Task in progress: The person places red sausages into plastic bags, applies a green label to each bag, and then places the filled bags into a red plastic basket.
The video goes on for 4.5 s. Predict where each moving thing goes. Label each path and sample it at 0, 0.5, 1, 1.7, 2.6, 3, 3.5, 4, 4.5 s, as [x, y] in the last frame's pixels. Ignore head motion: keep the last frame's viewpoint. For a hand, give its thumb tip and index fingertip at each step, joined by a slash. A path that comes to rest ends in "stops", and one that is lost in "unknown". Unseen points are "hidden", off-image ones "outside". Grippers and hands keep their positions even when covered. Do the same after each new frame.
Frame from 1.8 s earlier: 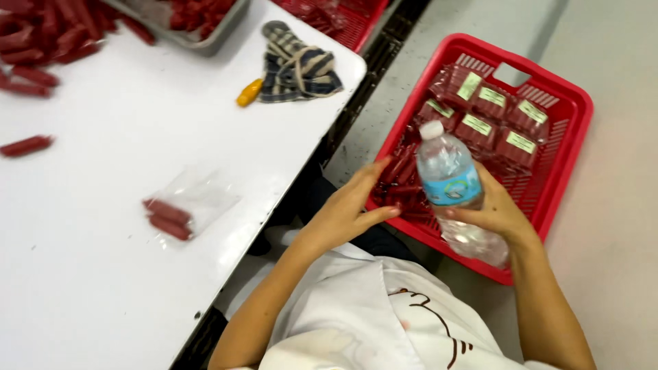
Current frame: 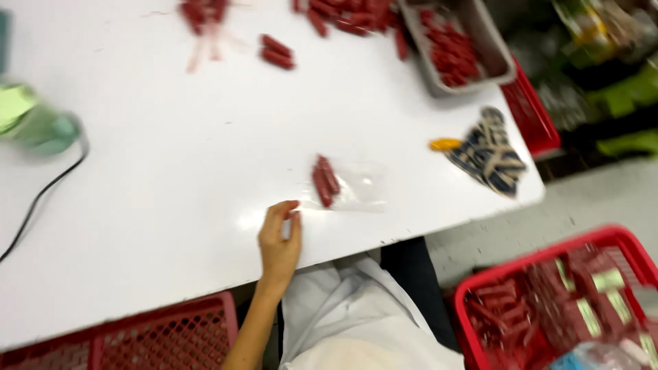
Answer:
clear water bottle with blue label: hidden [372, 193] [225, 166] [77, 130] [14, 151] outside [15, 103] [23, 100] outside
plastic cup of green labels: [31, 121] [31, 121] [31, 121] [31, 121] [17, 100] [45, 75] [66, 107] [80, 114] [80, 114]
black power cord: [41, 193] [41, 193] [41, 193] outside outside outside outside outside outside
small bunch of green labels: hidden hidden hidden hidden hidden hidden hidden [54, 68] [279, 126]
left hand: [295, 213]/[296, 203] [235, 206]/[229, 196] [68, 182]/[57, 171] [15, 173]/[17, 156] [68, 166]/[4, 158] [54, 151]/[3, 153] [33, 139]/outside [34, 139]/[5, 144] outside

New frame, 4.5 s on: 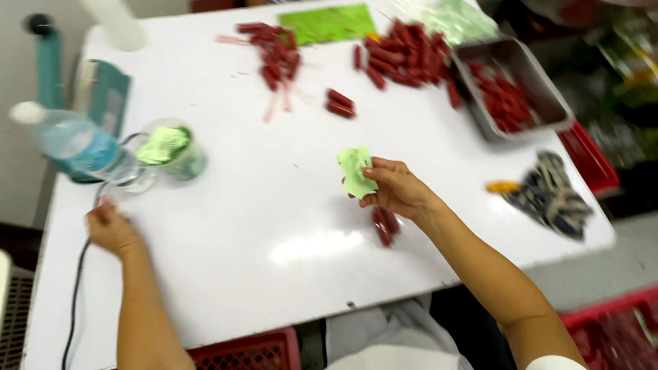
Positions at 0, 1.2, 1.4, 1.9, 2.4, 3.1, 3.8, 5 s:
small bunch of green labels: [356, 172] [503, 254] [515, 265] [580, 290] [599, 309] [453, 249] [430, 238] [512, 233]
stack of empty plastic bags: hidden outside outside outside outside outside [497, 258] [480, 206]
left hand: [101, 200]/[107, 205] [477, 254]/[468, 253] [489, 253]/[481, 249] [575, 294]/[551, 279] [586, 307]/[580, 301] [445, 248]/[434, 231] [426, 241]/[414, 228] [507, 231]/[498, 223]
right hand: [362, 172]/[348, 168] [516, 256]/[509, 248] [531, 275]/[531, 254] [570, 293]/[572, 278] outside outside [501, 221]/[496, 208] outside

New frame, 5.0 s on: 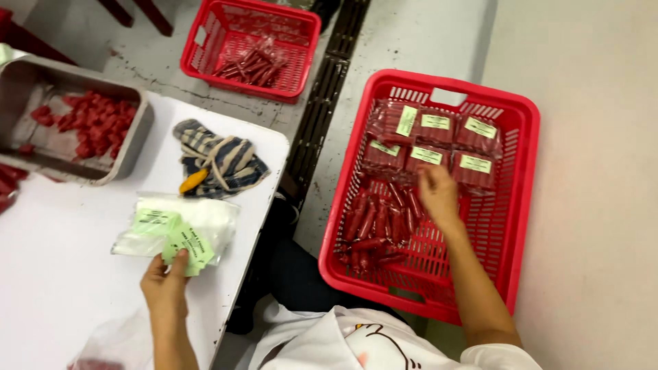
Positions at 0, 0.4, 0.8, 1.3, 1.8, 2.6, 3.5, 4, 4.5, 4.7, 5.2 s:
small bunch of green labels: [188, 250] [168, 271] [151, 298] [151, 295] [133, 287] [110, 333] [72, 325] [72, 325] [72, 325] [72, 325] [152, 289]
stack of empty plastic bags: [177, 226] [177, 226] [177, 226] [177, 226] [177, 226] [174, 221] [152, 226] [166, 232] [158, 236] [173, 230] [130, 248]
left hand: [184, 251]/[180, 246] [166, 276]/[165, 271] [154, 301]/[153, 294] [165, 288]/[155, 282] [154, 269]/[138, 262] [140, 298]/[114, 289] [119, 260]/[142, 260] [135, 269]/[113, 259] [139, 295]/[103, 284] [145, 277]/[126, 269] [95, 288]/[102, 275]
right hand: [422, 172]/[417, 169] [404, 132]/[419, 126] [388, 119]/[410, 113] [395, 117]/[409, 111] [351, 183]/[355, 170] [202, 246]/[190, 243] [186, 242]/[178, 239] [191, 228]/[186, 208] [187, 239]/[177, 229] [196, 243]/[178, 222] [184, 264]/[168, 234]

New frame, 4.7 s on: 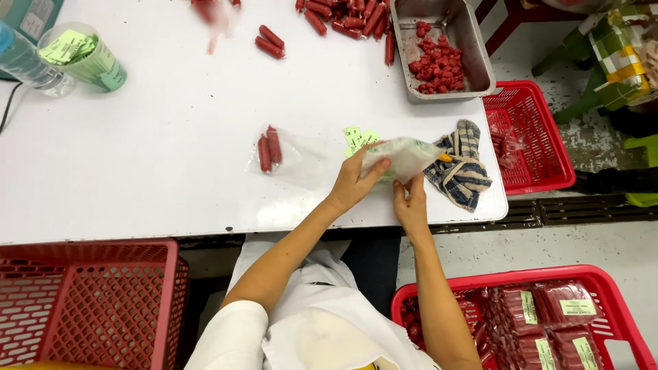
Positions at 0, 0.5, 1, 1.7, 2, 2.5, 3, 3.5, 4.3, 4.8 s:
small bunch of green labels: [360, 141] [373, 171] [357, 145] [364, 140] [373, 136] [371, 145] [353, 150] stops
stack of empty plastic bags: [401, 160] [374, 135] [281, 101] [472, 160] [448, 183] [415, 155] [399, 157] stops
left hand: [391, 164]/[390, 147] [356, 130]/[361, 129] [244, 109]/[246, 101] [382, 143]/[355, 127] [372, 148]/[368, 123] [374, 160]/[367, 141] [367, 175]/[373, 164] [261, 187]/[269, 172] [263, 166]/[259, 148] [279, 157]/[278, 157]
right hand: [397, 182]/[411, 162] [374, 179]/[401, 160] [370, 145]/[366, 138] [490, 195]/[506, 192] [471, 211]/[484, 208] [440, 178]/[454, 176] [420, 175]/[436, 170] [439, 196]/[454, 182] [277, 163]/[274, 156] [302, 169]/[302, 150]

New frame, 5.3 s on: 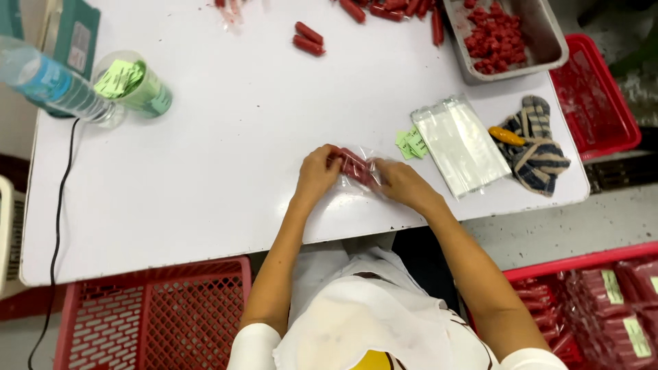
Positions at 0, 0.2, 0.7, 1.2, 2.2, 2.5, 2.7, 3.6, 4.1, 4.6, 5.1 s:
red sausage: hidden hidden hidden hidden hidden [553, 298] [522, 240] [342, 189] [345, 188] [345, 188] hidden
red sausage: hidden hidden hidden hidden hidden hidden hidden hidden hidden [606, 284] [347, 167]
left hand: [342, 161]/[342, 154] [338, 162]/[338, 158] [339, 159]/[338, 154] [341, 159]/[339, 158] [333, 157]/[334, 156] [329, 160]/[328, 153] [331, 162]/[330, 148] [340, 176]/[334, 162] [342, 172]/[339, 161] [330, 164]/[331, 152] [329, 170]/[327, 151]
right hand: [365, 184]/[372, 172] [379, 165]/[373, 150] [373, 170]/[372, 163] [375, 174]/[369, 162] [499, 297]/[531, 281] [535, 297]/[549, 291] [530, 249]/[543, 239] [367, 179]/[359, 169] [572, 293]/[579, 277] [616, 293]/[635, 289] [361, 178]/[361, 164]

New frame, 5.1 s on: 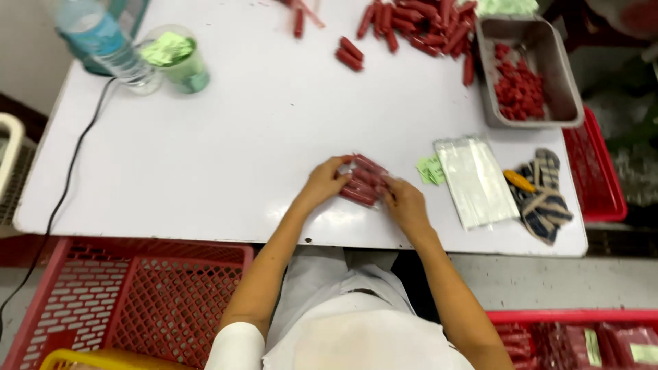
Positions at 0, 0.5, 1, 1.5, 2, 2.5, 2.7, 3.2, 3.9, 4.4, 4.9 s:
clear plastic bag with sausages: [363, 181] [371, 177] [363, 179] [367, 190] [384, 193] [392, 199] [398, 199] [378, 190] [370, 190] [367, 183] [364, 178]
red sausage: hidden hidden hidden hidden hidden outside outside [426, 243] [377, 206] [368, 185] hidden
left hand: [350, 176]/[351, 158] [363, 183]/[365, 170] [384, 195]/[391, 187] [372, 216]/[375, 213] [383, 228]/[383, 226] [392, 225]/[390, 225] [396, 228]/[390, 229] [391, 220]/[390, 221] [362, 174]/[362, 171] [359, 186]/[363, 163] [379, 197]/[387, 184]
right hand: [379, 189]/[381, 176] [392, 185]/[395, 190] [390, 198]/[397, 190] [381, 204]/[390, 197] [506, 269]/[513, 263] outside outside [429, 253]/[439, 243] [384, 220]/[382, 213] [374, 198]/[374, 203] [388, 199]/[394, 180]

